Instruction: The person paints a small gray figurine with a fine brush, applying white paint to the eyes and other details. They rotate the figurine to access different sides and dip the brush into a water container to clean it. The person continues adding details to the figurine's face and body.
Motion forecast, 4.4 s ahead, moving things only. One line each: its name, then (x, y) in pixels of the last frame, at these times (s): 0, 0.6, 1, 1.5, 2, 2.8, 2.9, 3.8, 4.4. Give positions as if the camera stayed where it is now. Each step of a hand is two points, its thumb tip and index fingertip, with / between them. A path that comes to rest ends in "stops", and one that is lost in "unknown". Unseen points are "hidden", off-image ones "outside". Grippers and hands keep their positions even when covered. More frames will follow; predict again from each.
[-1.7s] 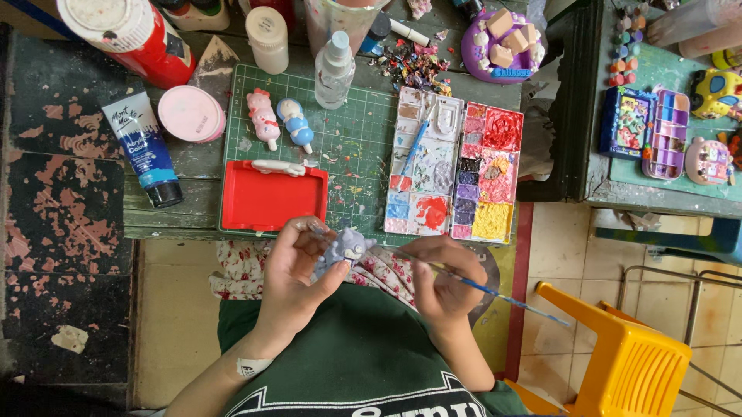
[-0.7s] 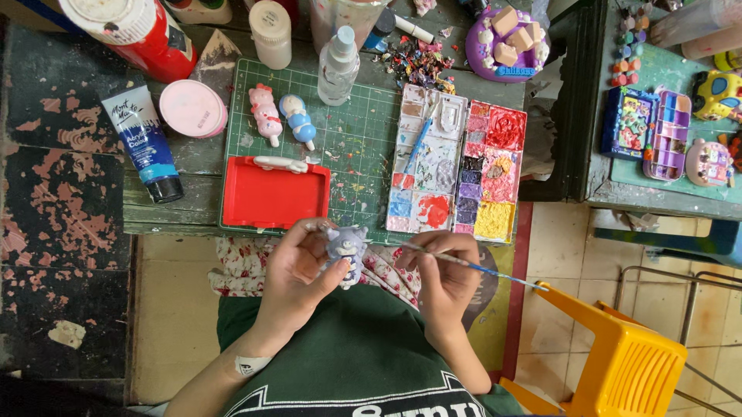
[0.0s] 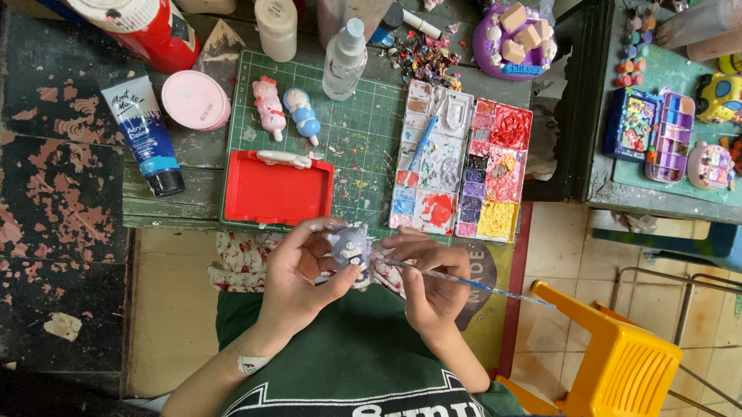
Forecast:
long blue fine paintbrush: (464, 281) (463, 296) (461, 302) (469, 292) (469, 288) (467, 304) stops
right hand: (408, 267)/(422, 262) (399, 268)/(417, 267) (391, 272)/(413, 273) (402, 265)/(424, 268) (405, 260)/(424, 264) (398, 270)/(407, 281) (396, 272)/(406, 283) (401, 264)/(419, 266) (399, 268)/(417, 271)

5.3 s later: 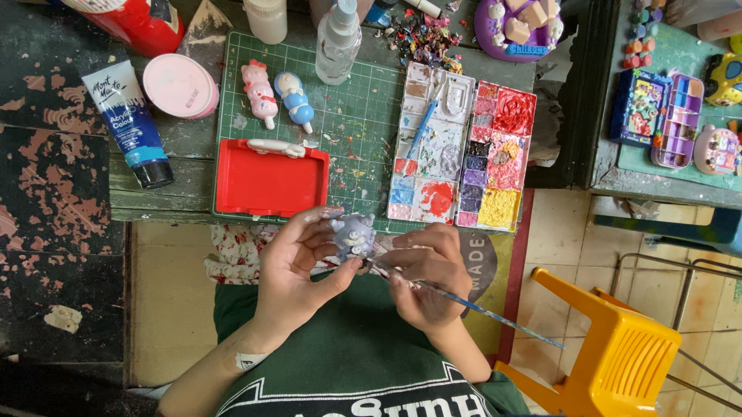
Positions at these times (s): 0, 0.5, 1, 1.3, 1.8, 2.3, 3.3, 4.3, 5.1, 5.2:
small gray-purple figurine: (354, 239) (352, 238) (344, 236) (317, 216) (324, 219) (341, 226) (379, 218) (397, 206) (331, 230) (334, 229)
long blue fine paintbrush: (465, 303) (474, 291) (502, 292) (529, 206) (515, 199) (416, 223) (470, 210) (484, 205) (423, 204) (425, 207)
left hand: (355, 266)/(336, 211) (354, 266)/(336, 209) (344, 258)/(329, 206) (304, 225)/(312, 203) (336, 235)/(298, 174) (354, 247)/(303, 168) (276, 218)/(307, 213) (261, 253)/(252, 250) (316, 267)/(303, 200) (319, 258)/(305, 202)
right hand: (392, 264)/(409, 272) (405, 254)/(425, 260) (435, 251)/(450, 257) (503, 189)/(505, 190) (483, 178)/(483, 179) (378, 230)/(368, 218) (401, 221)/(412, 193) (415, 212)/(428, 185) (353, 235)/(358, 198) (353, 237)/(360, 200)

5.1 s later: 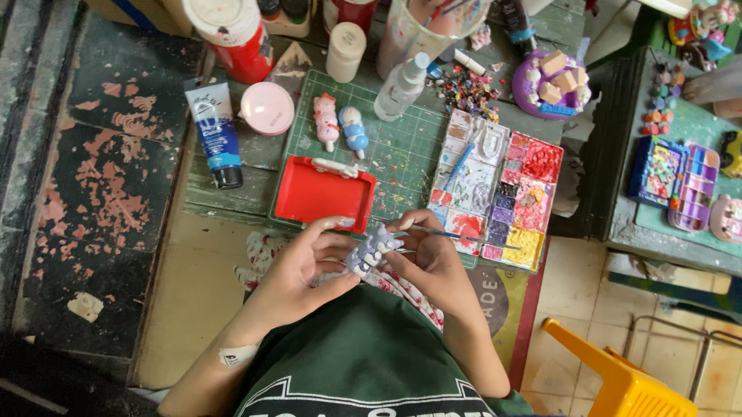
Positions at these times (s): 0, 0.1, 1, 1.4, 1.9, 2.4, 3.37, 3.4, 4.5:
small gray-purple figurine: (371, 250) (373, 250) (371, 264) stops
long blue fine paintbrush: (457, 237) (459, 241) (489, 285) (489, 304) (483, 308) (475, 334) (485, 328) (485, 329) (492, 321)
left hand: (355, 281)/(350, 220) (357, 274)/(350, 222) (360, 289)/(366, 251) (361, 290)/(370, 252) (362, 292)/(369, 249) (363, 292)/(368, 250) stops
right hand: (389, 257)/(398, 225) (390, 259)/(400, 227) (449, 278)/(457, 274) (444, 285)/(458, 280) (435, 287)/(445, 285) (428, 302)/(431, 307) (440, 294)/(443, 296) (440, 295)/(442, 297) (447, 296)/(460, 290)

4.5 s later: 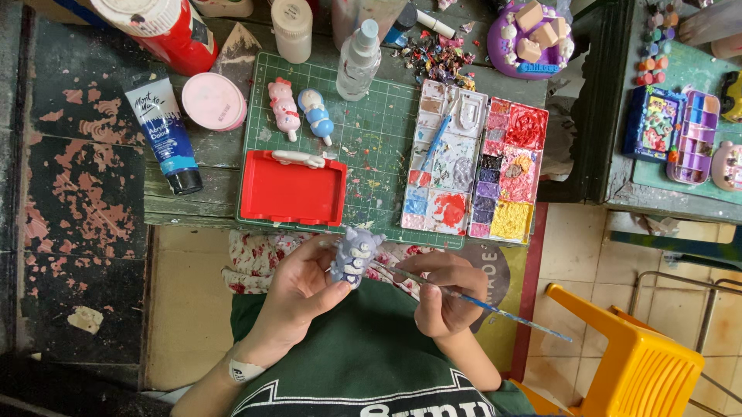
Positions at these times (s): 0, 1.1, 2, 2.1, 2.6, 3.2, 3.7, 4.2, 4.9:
small gray-purple figurine: (354, 255) (350, 255) (339, 249) stops
long blue fine paintbrush: (475, 302) (464, 299) (528, 211) (525, 204) (529, 245) (453, 314) (450, 311) (453, 307) (450, 315)
left hand: (345, 288)/(345, 242) (345, 286)/(342, 237) (331, 280)/(337, 233) (330, 279)/(334, 232) (342, 276)/(332, 234) stops
right hand: (427, 281)/(440, 273) (412, 277)/(426, 270) (488, 188)/(496, 190) (487, 186)/(491, 189) (481, 218)/(480, 215) (400, 281)/(405, 284) (391, 275)/(397, 278) stops

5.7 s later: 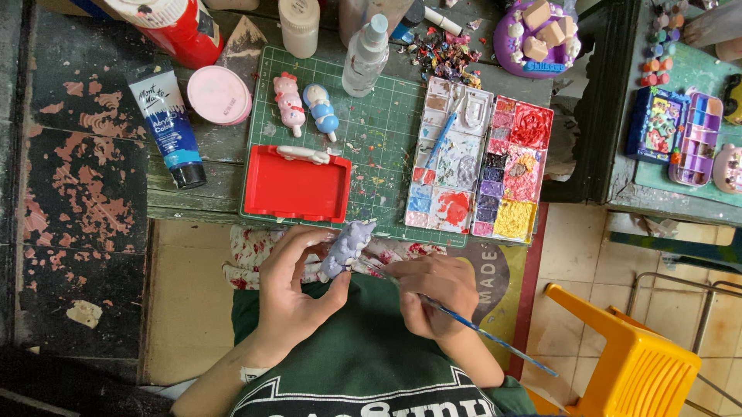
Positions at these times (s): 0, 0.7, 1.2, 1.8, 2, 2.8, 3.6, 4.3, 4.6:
long blue fine paintbrush: (461, 320) (460, 324) (452, 322) (450, 319) (460, 316) (475, 313) (447, 329) (458, 330) (454, 327)
right hand: (403, 280)/(406, 285) (397, 283)/(400, 290) (393, 282)/(397, 288) (392, 282)/(395, 284) (394, 279)/(397, 282) (422, 278)/(427, 277) (393, 279)/(396, 276) (395, 276)/(396, 275) (408, 280)/(406, 283)

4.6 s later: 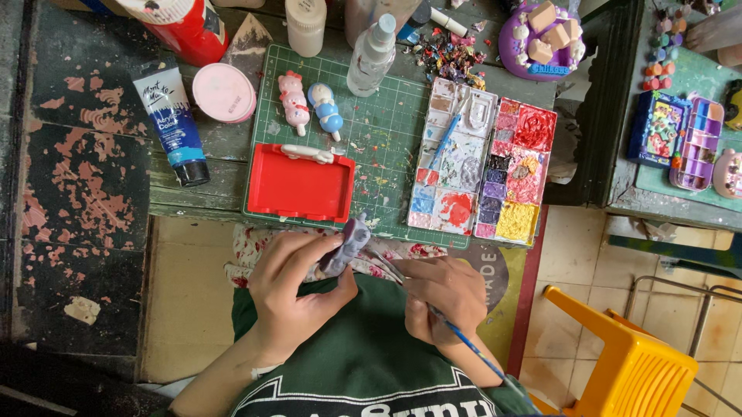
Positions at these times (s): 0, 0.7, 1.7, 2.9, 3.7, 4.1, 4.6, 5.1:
long blue fine paintbrush: (454, 330) (450, 331) (463, 331) (454, 335) (465, 340) (458, 341) (508, 319) (458, 292)
right hand: (409, 282)/(408, 285) (402, 271)/(408, 270) (410, 272)/(409, 274) (398, 279)/(399, 278) (403, 280)/(403, 282) (400, 281)/(400, 281) (465, 280)/(468, 269) (417, 266)/(418, 263)

